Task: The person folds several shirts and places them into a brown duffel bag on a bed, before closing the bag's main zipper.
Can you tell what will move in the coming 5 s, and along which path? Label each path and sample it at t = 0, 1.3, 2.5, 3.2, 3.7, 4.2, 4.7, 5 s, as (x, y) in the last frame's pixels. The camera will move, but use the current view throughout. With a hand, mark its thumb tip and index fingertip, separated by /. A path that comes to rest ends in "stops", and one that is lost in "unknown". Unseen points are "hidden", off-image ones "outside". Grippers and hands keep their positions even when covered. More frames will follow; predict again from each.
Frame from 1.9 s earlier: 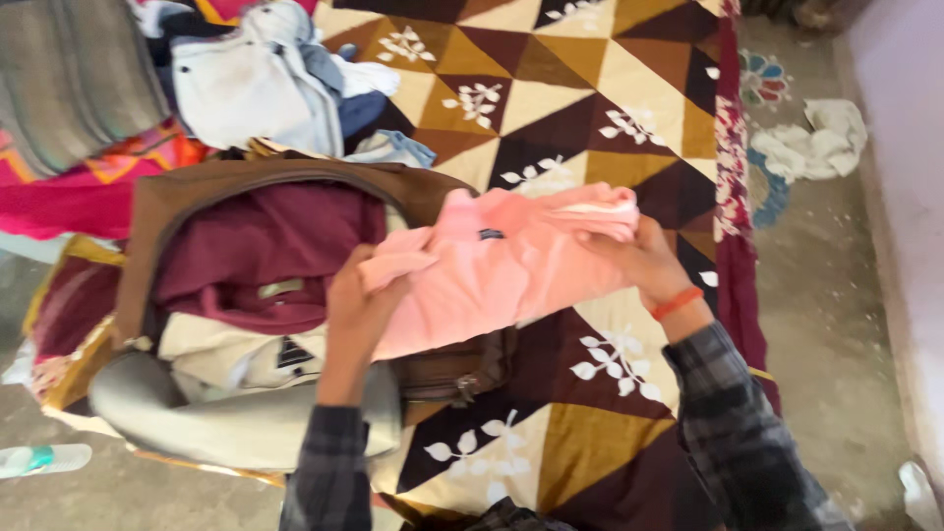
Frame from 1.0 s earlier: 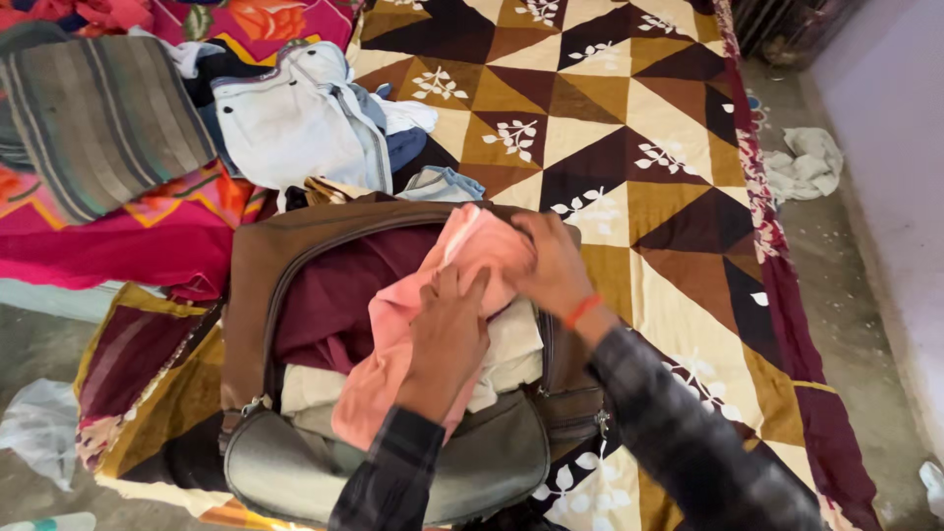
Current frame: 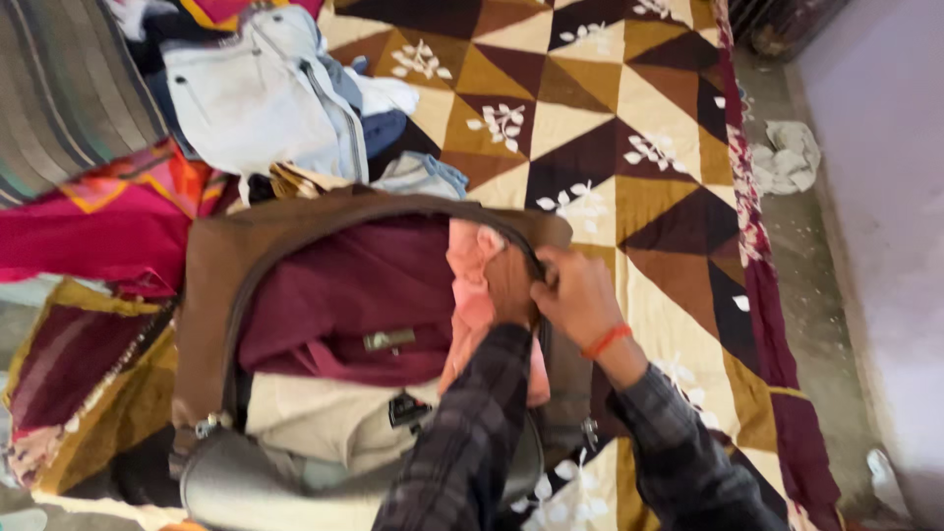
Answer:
brown duffel bag: (376, 347) (382, 344) (369, 352) (379, 361) (386, 395) (394, 386) (389, 364) (383, 384)
left hand: (541, 263)/(534, 260) (492, 363)/(524, 320) (515, 330)/(515, 269) (472, 405)/(472, 350) (301, 471)/(235, 454) (240, 474)/(251, 452) (238, 299)/(317, 303) (301, 388)/(289, 355)
right hand: (538, 282)/(537, 254) (526, 367)/(547, 387) (514, 383)/(536, 394) (513, 452)/(538, 424) (515, 470)/(522, 434) (572, 400)/(552, 391) (580, 291)/(541, 297) (541, 335)/(577, 294)

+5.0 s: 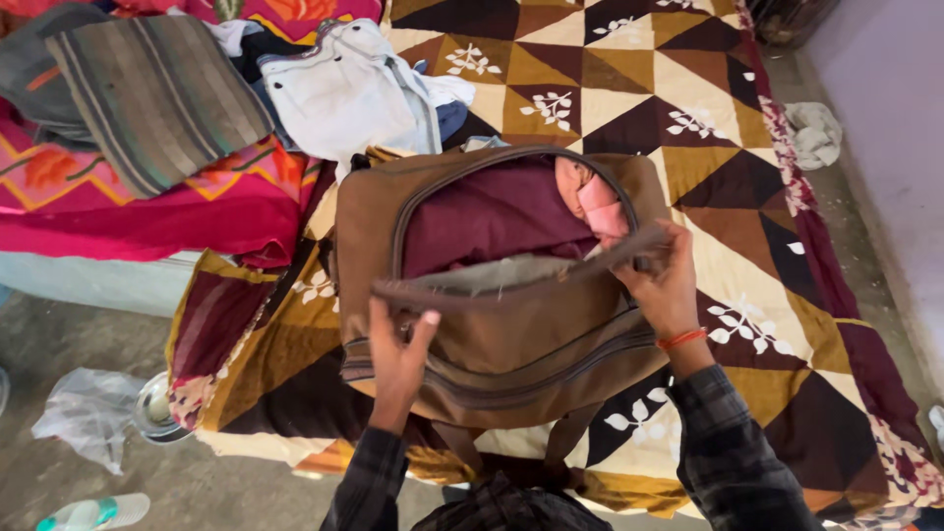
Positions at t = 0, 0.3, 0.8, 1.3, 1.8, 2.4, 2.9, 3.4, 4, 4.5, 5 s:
brown duffel bag: (501, 288) (508, 286) (512, 282) (517, 278) (522, 270) (515, 271) (509, 260) (504, 265) (516, 270) stops
left hand: (422, 307)/(405, 285) (390, 250)/(383, 263) (390, 208)/(374, 228) (393, 229)/(375, 224) (411, 343)/(399, 310) (390, 338)/(392, 305) (389, 239)/(391, 219) (389, 222)/(398, 199) (375, 242)/(390, 216) (401, 219)/(396, 215) (383, 198)/(382, 194)
right hand: (620, 263)/(650, 225) (644, 218)/(652, 251) (602, 193)/(618, 213) (601, 199)/(630, 194) (561, 230)/(564, 219) (478, 279)/(473, 273) (474, 258)/(474, 235) (462, 213)/(475, 210) (451, 198)/(471, 195) (451, 199)/(470, 195) (444, 198)/(458, 191)

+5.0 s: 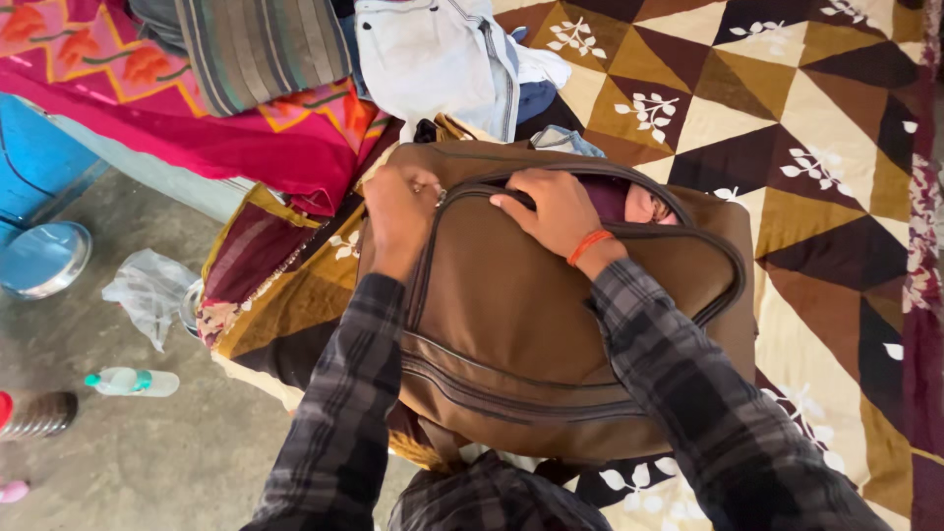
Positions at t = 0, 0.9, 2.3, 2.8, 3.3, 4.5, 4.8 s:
brown duffel bag: (558, 298) (558, 305) (540, 289) (535, 292) (537, 306) (529, 295) (523, 298)
left hand: (434, 184)/(434, 180) (451, 215)/(451, 205) (470, 199)/(469, 187) (489, 219)/(483, 202) (533, 221)/(535, 198) (637, 224)/(638, 202) (641, 224)/(640, 218)
right hand: (495, 200)/(513, 195) (457, 190)/(466, 197) (521, 176)/(530, 188) (560, 195)/(575, 217) (546, 193)/(567, 205) (685, 218)/(699, 239) (685, 210)/(689, 235)

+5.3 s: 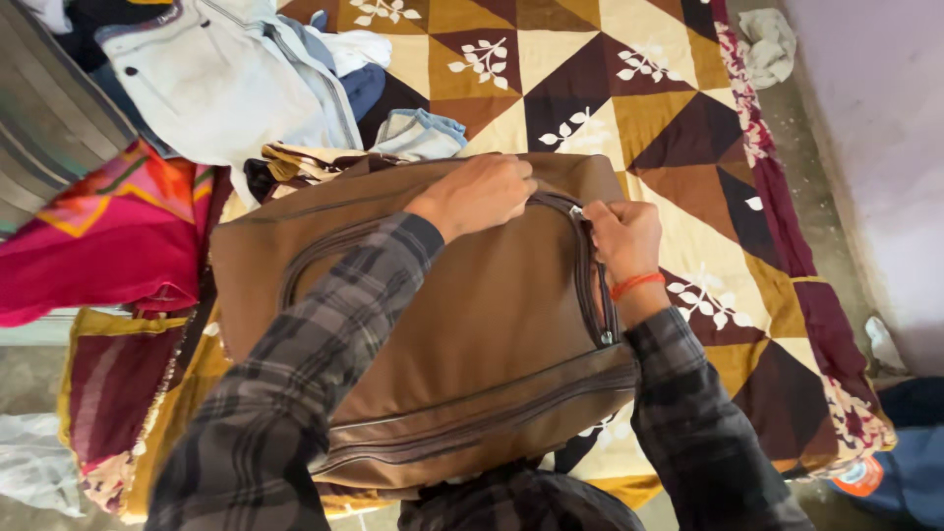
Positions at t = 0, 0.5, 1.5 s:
left hand: (517, 207)/(515, 197) (505, 206)/(480, 156) (443, 284)/(410, 235)
right hand: (592, 202)/(588, 221) (560, 216)/(583, 195) (543, 260)/(570, 208)

